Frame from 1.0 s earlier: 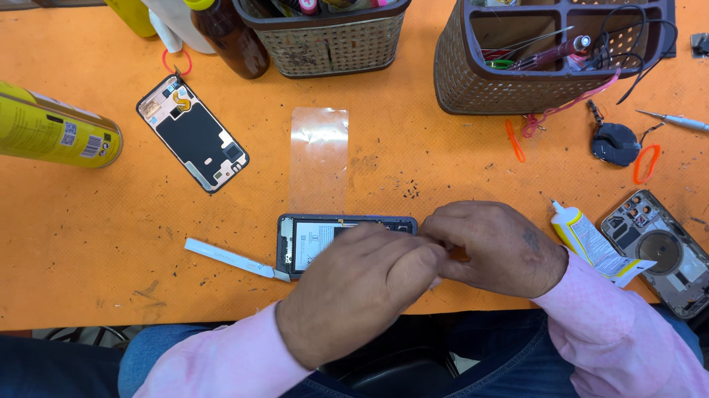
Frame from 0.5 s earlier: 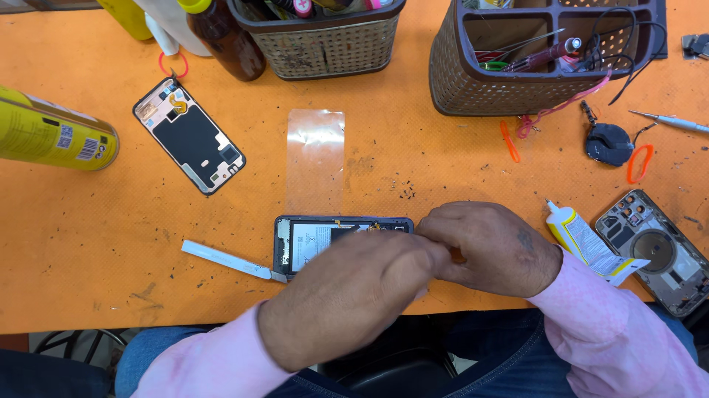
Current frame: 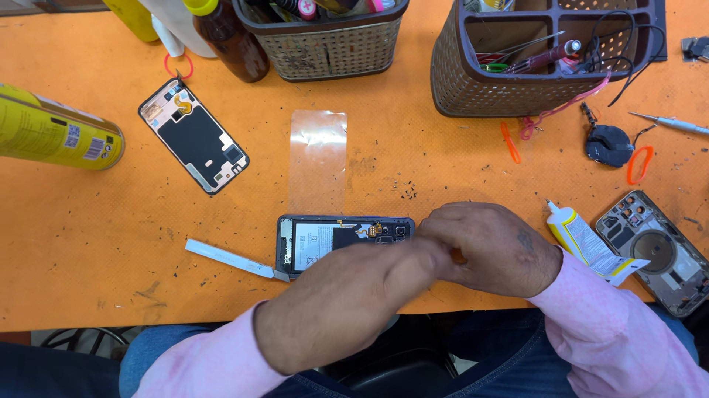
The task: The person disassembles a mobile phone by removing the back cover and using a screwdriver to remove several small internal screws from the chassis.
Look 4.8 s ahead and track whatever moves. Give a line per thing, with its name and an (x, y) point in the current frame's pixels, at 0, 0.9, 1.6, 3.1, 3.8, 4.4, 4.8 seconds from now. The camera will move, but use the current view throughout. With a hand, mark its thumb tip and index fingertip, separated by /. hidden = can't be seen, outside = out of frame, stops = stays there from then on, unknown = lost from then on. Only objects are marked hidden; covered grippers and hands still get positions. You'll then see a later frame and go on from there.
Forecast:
left hand: (414, 285)/(437, 261) (424, 282)/(423, 245) (417, 284)/(409, 239) (418, 309)/(440, 285) (415, 302)/(438, 276) (409, 300)/(427, 269) (416, 280)/(406, 245)
right hand: (431, 273)/(427, 250) (428, 276)/(424, 256) (423, 208)/(412, 191) (432, 272)/(442, 253) (431, 272)/(438, 253) (429, 273)/(437, 255) (418, 276)/(415, 257)

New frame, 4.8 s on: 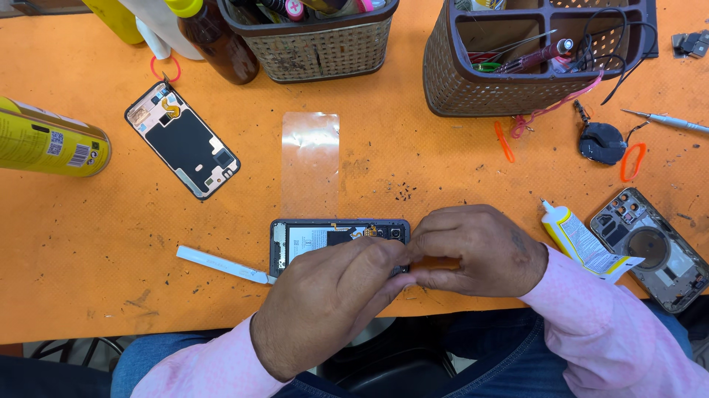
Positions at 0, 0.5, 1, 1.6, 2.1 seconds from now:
left hand: (411, 285)/(400, 250) (391, 290)/(377, 252) (360, 303)/(392, 270) (375, 303)/(378, 276) (375, 309)/(381, 283)
right hand: (414, 279)/(409, 260) (421, 202)/(421, 190) (418, 201)/(418, 189) (419, 203)/(417, 189) (429, 200)/(430, 186)

